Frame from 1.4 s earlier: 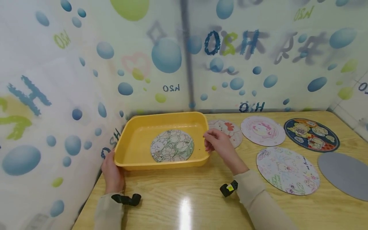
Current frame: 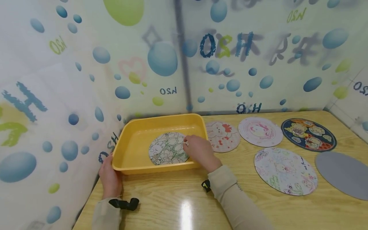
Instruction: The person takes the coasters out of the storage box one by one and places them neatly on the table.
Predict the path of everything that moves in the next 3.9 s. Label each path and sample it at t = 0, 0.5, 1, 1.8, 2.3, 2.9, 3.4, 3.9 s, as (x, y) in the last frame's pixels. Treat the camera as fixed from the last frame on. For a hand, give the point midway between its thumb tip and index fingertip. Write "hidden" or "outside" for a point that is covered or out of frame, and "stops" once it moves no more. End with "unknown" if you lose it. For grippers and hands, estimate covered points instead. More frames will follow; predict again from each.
round green tulip and bunny coaster: (170, 150) (171, 150) (171, 150) (168, 149) (169, 148) (168, 148) (170, 144) (171, 140)
right hand: (181, 144) (184, 152) (182, 150) (178, 137) (176, 143) (176, 142) (178, 136) (181, 133)

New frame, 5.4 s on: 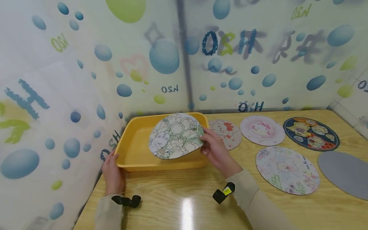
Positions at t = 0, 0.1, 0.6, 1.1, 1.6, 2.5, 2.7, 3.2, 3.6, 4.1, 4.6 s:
round green tulip and bunny coaster: (177, 135) (179, 136) (193, 140) (208, 144) (221, 148) (250, 151) (250, 157) (237, 169) (232, 175) stops
right hand: (197, 131) (200, 132) (213, 134) (227, 137) (240, 141) (266, 139) (264, 141) (248, 151) (244, 155) (242, 156) unknown

